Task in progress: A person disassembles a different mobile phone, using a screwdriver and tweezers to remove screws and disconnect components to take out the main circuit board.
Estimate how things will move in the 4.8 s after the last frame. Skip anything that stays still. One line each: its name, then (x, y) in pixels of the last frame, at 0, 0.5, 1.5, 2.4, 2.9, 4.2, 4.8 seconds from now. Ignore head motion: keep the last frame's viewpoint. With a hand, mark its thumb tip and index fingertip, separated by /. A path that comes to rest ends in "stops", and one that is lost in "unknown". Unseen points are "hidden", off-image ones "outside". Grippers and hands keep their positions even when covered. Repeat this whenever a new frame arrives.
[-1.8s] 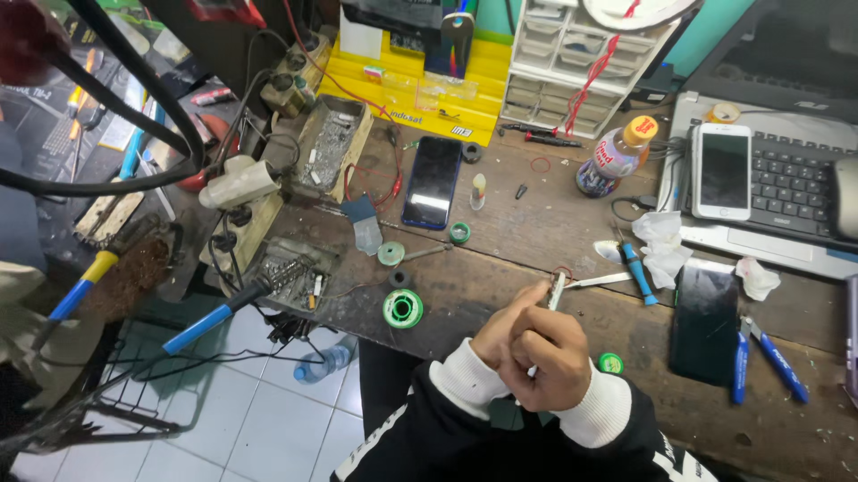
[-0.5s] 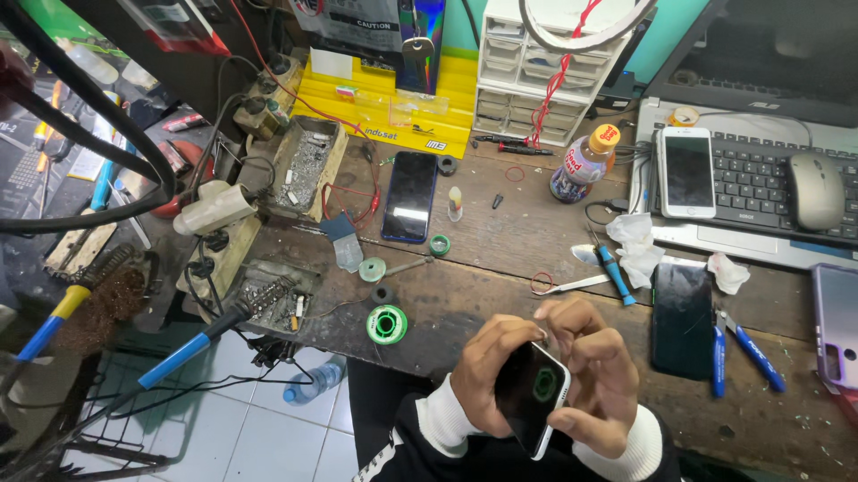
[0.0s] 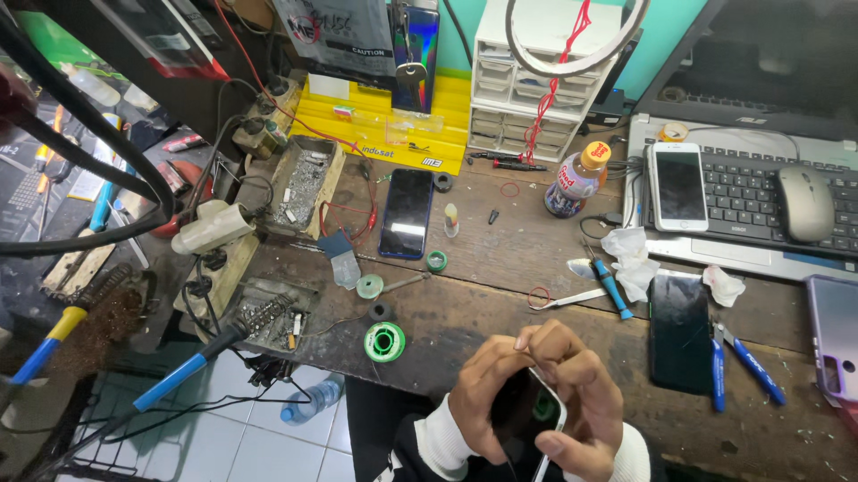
black Samsung phone body: (524, 420) (508, 432) (525, 411) (510, 344) (485, 314) (425, 322) (429, 349)
white phone back cover: (554, 431) (527, 435) (535, 416) (518, 354) (499, 332) (566, 302) (496, 288)
left hand: (529, 440)/(537, 366) (519, 436)/(523, 380) (534, 398)/(534, 373) (537, 377)/(536, 338) (525, 348)/(516, 338) (401, 330)/(461, 313) (460, 410)/(451, 315)
right hand: (548, 438)/(561, 401) (539, 480)/(532, 429) (527, 363)/(550, 375) (534, 356)/(542, 310) (512, 326)/(525, 284) (594, 290)/(611, 262) (508, 276)/(517, 234)

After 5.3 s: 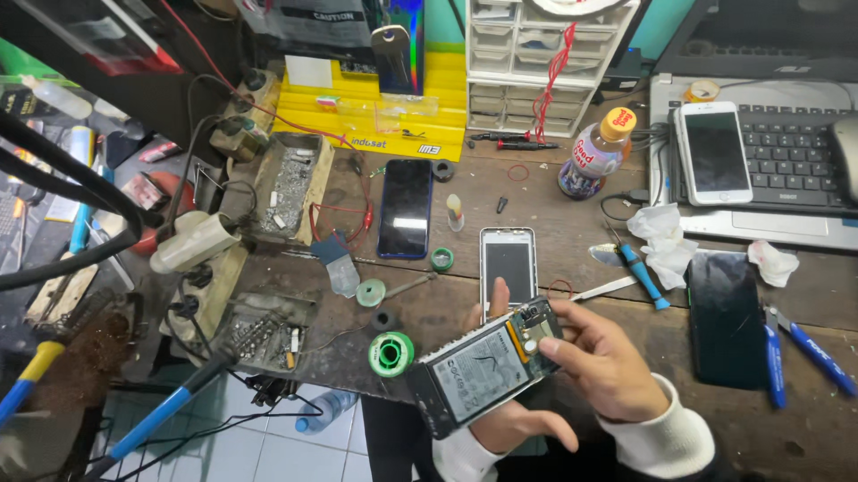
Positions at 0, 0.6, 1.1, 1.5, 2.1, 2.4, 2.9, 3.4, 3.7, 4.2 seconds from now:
black Samsung phone body: (485, 367) (549, 305) (575, 273) (478, 232) (512, 255) (521, 258) (541, 267) (549, 274) stops
left hand: (566, 445)/(514, 298) (556, 316)/(562, 269) (572, 278)/(574, 238) (475, 237)/(471, 195) (487, 260)/(483, 184) (501, 264)/(505, 191) (526, 279)/(530, 204) (535, 284)/(544, 214) (538, 286)/(548, 217) (522, 274)/(544, 208)
right hand: (543, 344)/(529, 312) (567, 266)/(548, 243) (584, 264)/(605, 181) (568, 282)/(559, 270) (528, 336)/(543, 328) (597, 292)/(607, 267) (602, 302)/(651, 259) (616, 299)/(658, 244) (625, 299)/(656, 245) (637, 283)/(684, 247)

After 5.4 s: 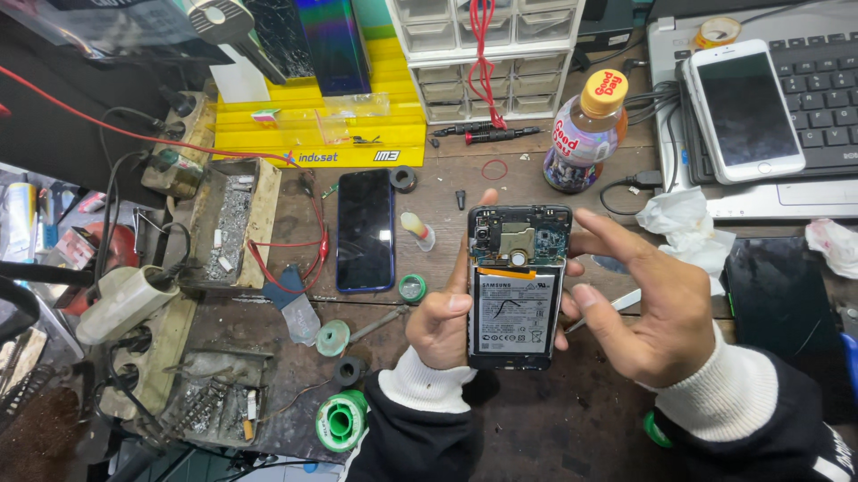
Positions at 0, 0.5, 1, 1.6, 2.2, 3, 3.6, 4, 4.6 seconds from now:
black Samsung phone body: (517, 288) (517, 288) (523, 285) (528, 288) (524, 286) (524, 286) (520, 283) (518, 284) (509, 270)
left hand: (471, 300)/(494, 197) (469, 301)/(492, 192) (489, 311)/(498, 191) (499, 319)/(504, 194) (490, 310)/(501, 194) (489, 308)/(502, 195) (483, 306)/(500, 194) (484, 305)/(499, 192) (487, 307)/(473, 188)
right hand: (587, 285)/(590, 217) (583, 284)/(586, 217) (581, 269)/(582, 207) (586, 257)/(587, 211) (585, 258)/(588, 211) (587, 259)/(591, 211) (537, 303)/(529, 257) (546, 303)/(553, 243) (526, 323)/(567, 245)

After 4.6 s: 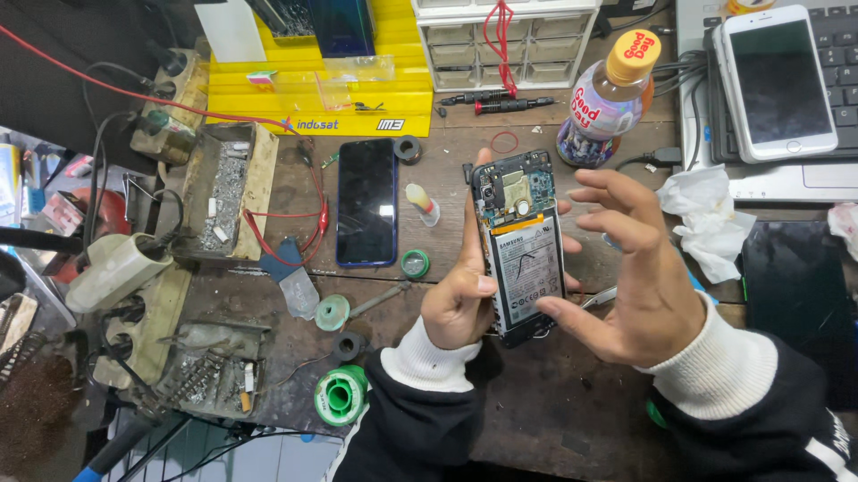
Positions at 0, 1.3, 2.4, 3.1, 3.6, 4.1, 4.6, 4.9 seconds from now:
black Samsung phone body: (520, 248) (476, 238) (475, 235) (490, 241) (492, 244) (495, 244) (479, 242) (459, 233)
curved metal tweezers: (601, 297) (593, 302) (595, 290) (607, 296) (608, 278) (634, 243) (642, 245) (618, 277)
left hand: (498, 285)/(484, 160) (421, 242)/(435, 150) (509, 247)/(444, 154) (501, 252)/(470, 152) (444, 227)/(476, 149) (453, 239)/(481, 151) (434, 236)/(457, 152) (393, 223)/(421, 146)
right hand: (536, 303)/(586, 222) (612, 314)/(603, 293) (614, 302)/(610, 283) (614, 309)/(604, 294) (612, 289)/(616, 279) (621, 265)/(630, 241) (624, 230)/(645, 230) (595, 265)/(628, 251)

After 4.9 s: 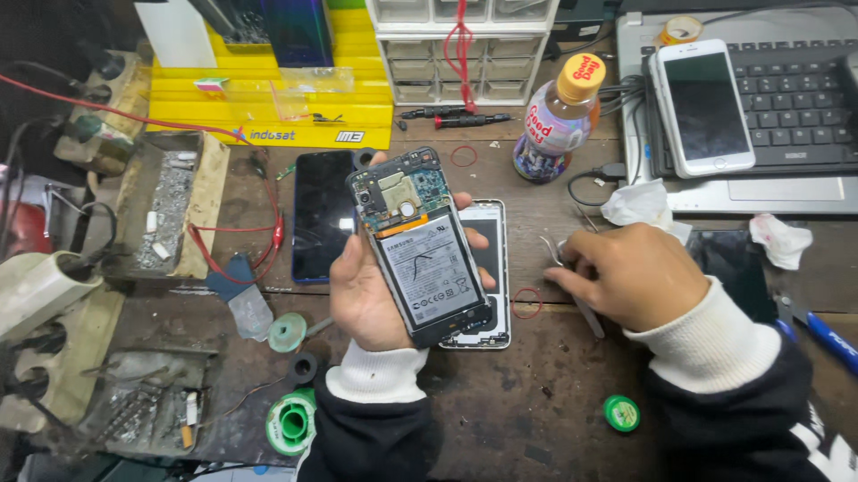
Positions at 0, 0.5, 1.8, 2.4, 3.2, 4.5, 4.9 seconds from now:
black Samsung phone body: (421, 248) (474, 262) (411, 260) (471, 263) (481, 266) (470, 270) (467, 269)
curved metal tweezers: (574, 288) (581, 284) (581, 284) (581, 284) (581, 284) (574, 277) (585, 251)
blue screwdriver: (595, 239) (595, 239) (635, 268) (629, 240) (612, 269) (609, 259) (610, 261)
left hand: (353, 239)/(381, 160) (423, 245)/(465, 169) (315, 268)/(383, 160) (458, 259)/(468, 176) (490, 275)/(479, 182) (469, 278)/(455, 175) (460, 274)/(447, 165)
right hand: (553, 277)/(582, 263) (638, 222)/(672, 249) (638, 281)/(666, 259) (636, 253)/(630, 213) (629, 271)/(623, 261) (583, 277)/(607, 252) (592, 268)/(598, 253)

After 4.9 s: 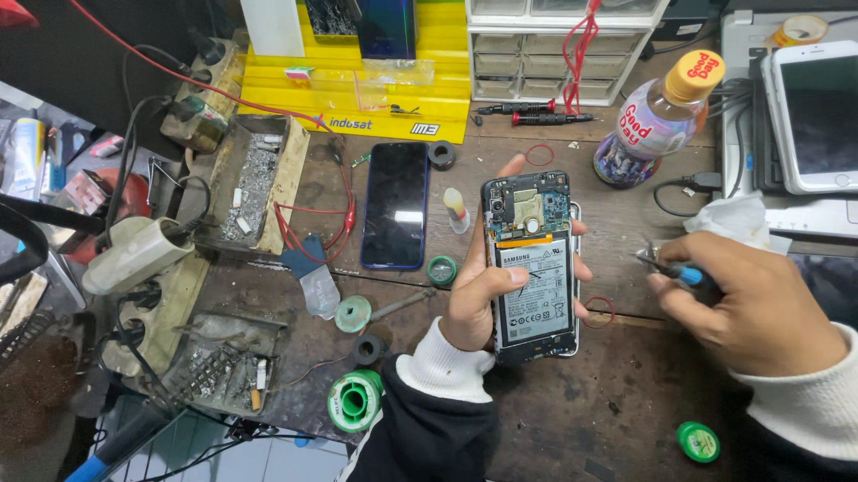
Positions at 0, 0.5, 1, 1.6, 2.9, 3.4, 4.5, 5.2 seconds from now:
black Samsung phone body: (531, 268) (576, 308) (584, 314) (586, 315) (584, 310) (587, 305) (584, 288) (582, 309)
curved metal tweezers: (657, 262) (615, 302) (605, 291) (603, 296) (595, 292) (596, 297) (590, 306) (646, 310)
blue screwdriver: (688, 274) (689, 344) (672, 334) (661, 342) (658, 341) (657, 341) (630, 356) (692, 366)
left hand: (526, 272)/(518, 162) (583, 324)/(585, 209) (590, 332)/(598, 217) (600, 322)/(596, 220) (614, 319)/(592, 216) (619, 324)/(583, 213) (621, 302)/(573, 214) (591, 331)/(573, 213)
right hand: (660, 281)/(668, 266) (623, 330)/(628, 310) (611, 317)/(620, 303) (605, 320)/(611, 313) (606, 319)/(609, 318) (605, 321)/(609, 321) (591, 326)/(601, 336) (637, 326)/(645, 316)

